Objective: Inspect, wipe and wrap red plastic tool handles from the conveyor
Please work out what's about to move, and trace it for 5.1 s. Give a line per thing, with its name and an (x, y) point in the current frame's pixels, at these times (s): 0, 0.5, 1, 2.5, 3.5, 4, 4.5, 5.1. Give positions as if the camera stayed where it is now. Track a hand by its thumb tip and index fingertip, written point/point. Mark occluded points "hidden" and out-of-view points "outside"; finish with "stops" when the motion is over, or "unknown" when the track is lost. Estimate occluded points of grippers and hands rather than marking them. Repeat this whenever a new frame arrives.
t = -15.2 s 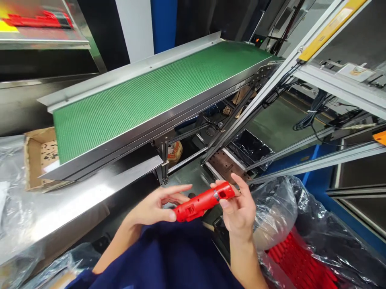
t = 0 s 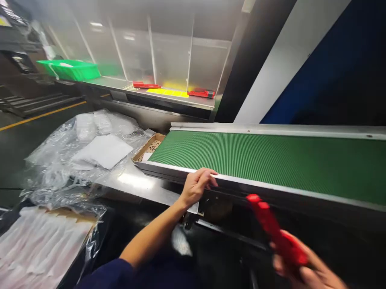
red handle with black grip: (276, 233) (155, 270) (163, 283) (157, 280) outside (165, 283) (165, 288) outside
left hand: (208, 171)/(218, 175) (148, 253)/(181, 253) (168, 259)/outside (159, 264)/outside (157, 274)/outside outside/(178, 263) outside outside
right hand: (268, 258)/(251, 231) (171, 288)/(177, 250) (184, 279)/(202, 248) (170, 281)/(191, 241) outside/(192, 245) outside/(189, 254) outside/(187, 255) outside/(175, 288)

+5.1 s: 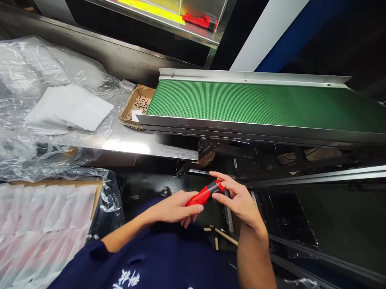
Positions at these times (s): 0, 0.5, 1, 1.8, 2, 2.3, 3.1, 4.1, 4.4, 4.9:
red handle with black grip: (201, 197) (198, 195) (197, 192) (189, 184) (185, 182) (182, 183) (156, 147) (133, 118) (132, 115) (131, 113)
left hand: (207, 209)/(199, 211) (203, 207)/(196, 209) (200, 202)/(192, 208) (193, 194)/(185, 200) (190, 190)/(183, 197) (186, 191)/(180, 197) (161, 149)/(161, 164) (134, 116)/(146, 131) (136, 115)/(141, 133) (136, 115)/(137, 132)
right hand: (211, 196)/(211, 192) (210, 193)/(206, 193) (207, 188)/(202, 188) (199, 181)/(196, 182) (198, 175)/(197, 177) (193, 177)/(195, 178) (167, 115)/(173, 124) (151, 112)/(146, 112) (148, 104)/(148, 111) (147, 103)/(143, 108)

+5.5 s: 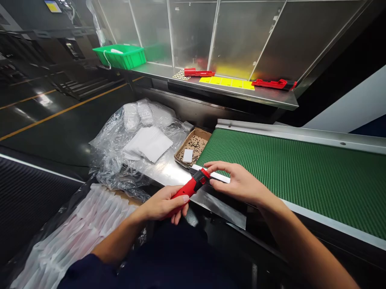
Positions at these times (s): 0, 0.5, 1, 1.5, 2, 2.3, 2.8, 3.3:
red handle with black grip: (187, 190) (179, 193) (176, 196) (198, 193) (203, 199) (202, 199) (203, 200) (209, 193)
left hand: (194, 198)/(187, 207) (182, 201)/(181, 206) (177, 200)/(180, 207) (179, 200)/(180, 180) (180, 204)/(184, 181) (179, 200)/(184, 182) (178, 200)/(184, 182) (186, 202)/(186, 182)
right hand: (210, 184)/(204, 181) (198, 169)/(206, 175) (187, 183)/(186, 173) (216, 195)/(220, 182) (224, 202)/(221, 203) (226, 202)/(222, 209) (228, 203)/(227, 213) (231, 199)/(231, 187)

